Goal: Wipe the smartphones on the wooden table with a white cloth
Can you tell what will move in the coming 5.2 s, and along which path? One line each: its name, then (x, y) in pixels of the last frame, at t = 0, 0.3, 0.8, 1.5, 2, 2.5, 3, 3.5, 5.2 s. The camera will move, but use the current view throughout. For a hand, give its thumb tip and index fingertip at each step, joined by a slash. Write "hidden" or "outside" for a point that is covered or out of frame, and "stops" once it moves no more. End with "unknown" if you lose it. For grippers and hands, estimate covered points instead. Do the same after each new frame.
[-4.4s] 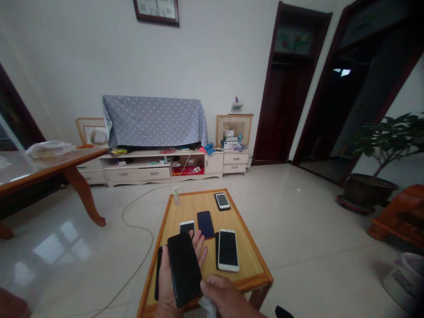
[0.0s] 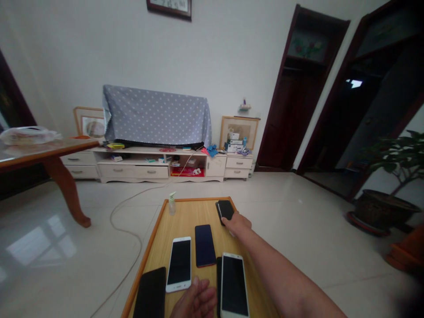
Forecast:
white smartphone: (234, 284) (234, 284) (234, 284) (218, 292) (219, 294) (216, 290) (217, 292) (193, 268) (217, 291)
white cloth: (231, 230) (238, 240) (268, 308) outside outside outside (251, 315) (251, 310) outside
right hand: (223, 218)/(234, 217) (230, 221)/(238, 224) (252, 272)/(259, 286) (230, 311)/(229, 309) (248, 302)/(245, 301) (253, 317)/(247, 301) (256, 302)/(252, 300) (259, 302)/(253, 298) outside

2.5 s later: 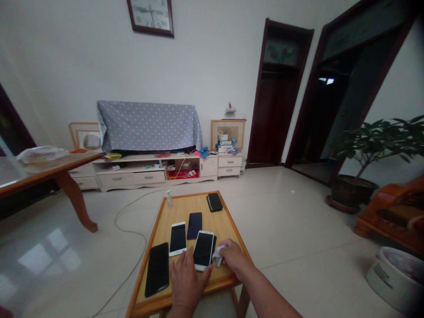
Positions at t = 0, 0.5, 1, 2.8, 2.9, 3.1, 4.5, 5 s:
white smartphone: (203, 250) (203, 250) (186, 235) (204, 250) (204, 251) (202, 252) stops
white cloth: (218, 255) (220, 252) (220, 249) (219, 264) (220, 265) (217, 268) (203, 251) (203, 252)
left hand: (207, 266)/(193, 249) (210, 267)/(198, 250) (178, 243)/(183, 241) (208, 262)/(196, 251) (207, 265)/(195, 251) (206, 268)/(196, 252) (195, 268)/(199, 256) unknown
right hand: (221, 253)/(219, 247) (223, 245)/(221, 245) (224, 244)/(222, 243) (215, 254)/(213, 254) (215, 255)/(213, 255) (216, 259)/(213, 258) (206, 256)/(200, 257) (206, 257)/(200, 256)

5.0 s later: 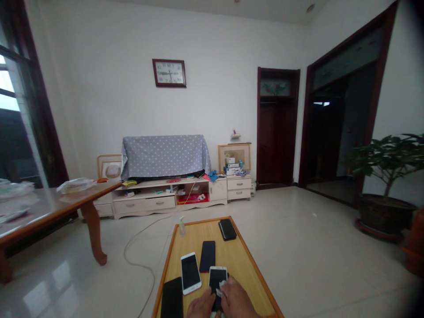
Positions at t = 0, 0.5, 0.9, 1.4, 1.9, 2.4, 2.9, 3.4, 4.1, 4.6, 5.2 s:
white smartphone: (218, 285) (219, 285) (219, 284) (220, 286) (220, 287) (220, 287) (218, 287) (218, 288) (216, 287) (217, 283) (216, 300)
white cloth: (221, 288) (220, 290) (223, 280) (223, 272) (222, 277) (223, 271) (220, 275) (220, 271) (215, 282) (212, 280) (209, 264)
right hand: (225, 294)/(219, 293) (225, 313)/(218, 303) (226, 301)/(223, 288) (225, 289)/(221, 279) (224, 293)/(221, 283) (224, 285)/(220, 277) (222, 289)/(218, 283) (222, 286)/(218, 280) (217, 297)/(215, 288) (214, 290)/(211, 285) (208, 273)/(208, 270)

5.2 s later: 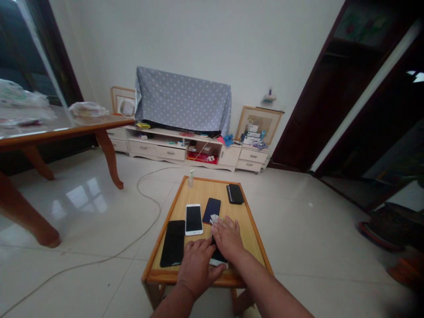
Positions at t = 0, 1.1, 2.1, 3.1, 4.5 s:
white smartphone: (218, 253) (219, 244) (227, 242) stops
white cloth: (215, 220) (219, 234) (224, 237) stops
right hand: (214, 228)/(212, 224) (220, 248)/(217, 239) (224, 257)/(221, 243) (232, 250)/(224, 244) (227, 239)/(228, 239)

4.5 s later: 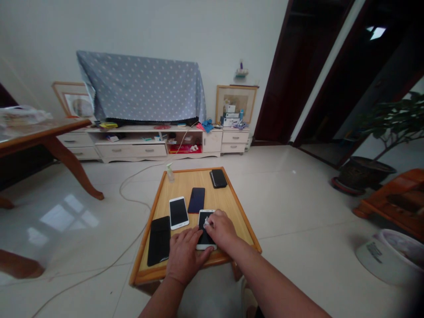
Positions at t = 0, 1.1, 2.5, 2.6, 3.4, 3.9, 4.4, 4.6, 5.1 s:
white cloth: (208, 223) (208, 231) (208, 216) (211, 212) (209, 210) (208, 218) (206, 221) (200, 242) (205, 241)
right hand: (208, 225)/(209, 226) (211, 231)/(209, 231) (210, 215)/(209, 215) (212, 212)/(211, 213) (211, 207)/(212, 207) (210, 218)/(210, 219) (211, 225)/(208, 227) (209, 238)/(206, 239) (212, 237)/(208, 238)

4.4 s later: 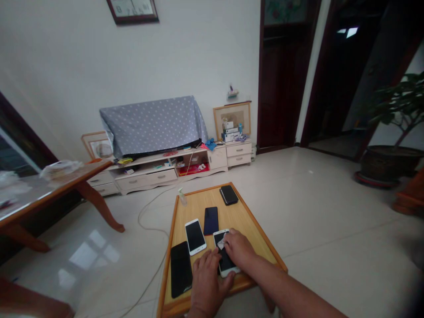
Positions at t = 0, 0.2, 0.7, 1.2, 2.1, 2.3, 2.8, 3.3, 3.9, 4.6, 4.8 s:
white cloth: (223, 242) (220, 265) (224, 263) (230, 248) (229, 268) (227, 254) (219, 267) (214, 249) (214, 251) (214, 252) (212, 247)
left hand: (229, 274)/(223, 257) (226, 274)/(219, 251) (227, 274)/(218, 250) (230, 273)/(221, 252) (226, 273)/(217, 255) (226, 274)/(217, 256) (224, 274)/(217, 256) (225, 275)/(218, 260) (225, 276)/(218, 264) stops
right hand: (228, 246)/(226, 247) (228, 260)/(225, 261) (231, 259)/(227, 259) (236, 252)/(235, 255) (236, 265)/(235, 264) (233, 256)/(232, 257) (223, 259)/(220, 262) (218, 250)/(214, 252) (216, 249)/(214, 254) (217, 247)/(214, 251) (217, 245)/(214, 247)

